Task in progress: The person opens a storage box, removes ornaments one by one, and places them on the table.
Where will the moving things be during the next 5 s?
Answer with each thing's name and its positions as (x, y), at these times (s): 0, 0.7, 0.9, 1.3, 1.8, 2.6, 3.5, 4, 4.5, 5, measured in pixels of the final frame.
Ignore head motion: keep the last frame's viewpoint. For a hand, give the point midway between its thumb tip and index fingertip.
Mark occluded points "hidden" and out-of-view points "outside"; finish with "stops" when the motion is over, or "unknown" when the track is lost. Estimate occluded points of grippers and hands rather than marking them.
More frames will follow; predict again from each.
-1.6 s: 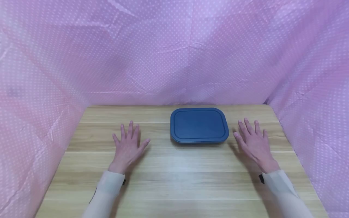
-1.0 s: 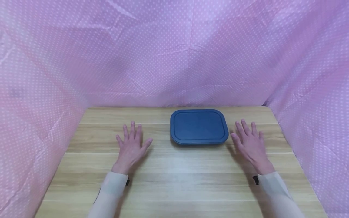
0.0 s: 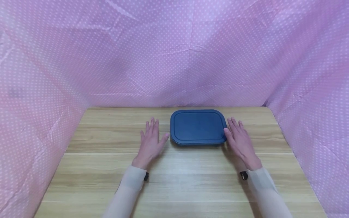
blue storage box lid: (198, 127) (198, 126) (198, 127) (198, 127) (198, 126) (199, 127) (199, 126) (196, 125) (190, 126) (181, 126)
left hand: (161, 127) (167, 127) (168, 128) (169, 129) (169, 129) (170, 130) (168, 129) (164, 128) (157, 128) (147, 130)
right hand: (228, 125) (226, 124) (226, 124) (226, 124) (226, 126) (228, 126) (228, 125) (228, 125) (223, 126) (214, 127)

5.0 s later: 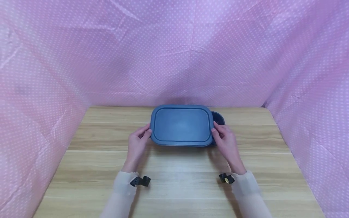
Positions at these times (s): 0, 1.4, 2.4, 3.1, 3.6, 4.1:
blue storage box lid: (182, 125) (145, 133) (129, 144) (129, 147) stops
left hand: (148, 128) (110, 135) (96, 146) (97, 150) (105, 141) (144, 133)
right hand: (214, 126) (175, 135) (153, 148) (153, 153) (160, 146) (184, 141)

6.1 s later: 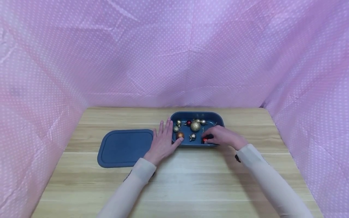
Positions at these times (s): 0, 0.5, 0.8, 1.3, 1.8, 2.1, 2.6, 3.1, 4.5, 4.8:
shiny red ball ornament: (205, 140) (206, 136) (210, 137) (215, 145) (215, 156) (214, 158) (213, 158) (209, 156) stops
right hand: (203, 141) (205, 136) (211, 138) (216, 147) (216, 159) (214, 160) (212, 159) (214, 158) (201, 130) (199, 127)

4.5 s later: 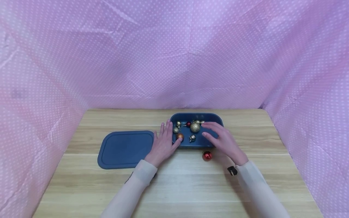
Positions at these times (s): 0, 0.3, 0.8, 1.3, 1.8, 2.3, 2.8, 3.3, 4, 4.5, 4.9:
large gold glitter ornament: (195, 128) (195, 128) (195, 128) (195, 128) (195, 128) (196, 127) (199, 125) (207, 127) (217, 134) (221, 141) (223, 148)
right hand: (201, 131) (198, 128) (193, 126) (191, 127) (193, 128) (195, 127) (199, 125) (208, 128) (219, 137) (223, 144) (225, 150)

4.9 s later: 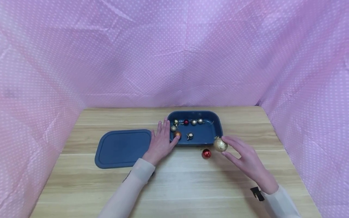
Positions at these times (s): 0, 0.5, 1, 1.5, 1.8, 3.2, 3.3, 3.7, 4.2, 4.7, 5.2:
large gold glitter ornament: (220, 145) (221, 150) (220, 152) (218, 152) stops
right hand: (222, 147) (224, 153) (221, 154) (220, 153) (219, 154) (204, 131) (201, 131) (192, 131) (188, 132) (187, 134) (187, 136)

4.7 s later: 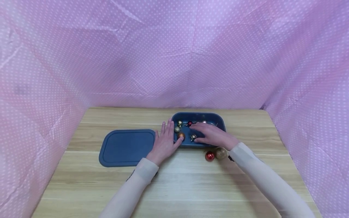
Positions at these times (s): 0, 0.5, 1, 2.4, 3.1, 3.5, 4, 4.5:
small shiny gold ornament: (194, 137) (194, 137) (194, 138) (203, 129) (210, 130) (214, 130) (223, 133) (231, 138)
right hand: (191, 135) (191, 137) (191, 139) (202, 130) (209, 131) (213, 131) (223, 134) (230, 139)

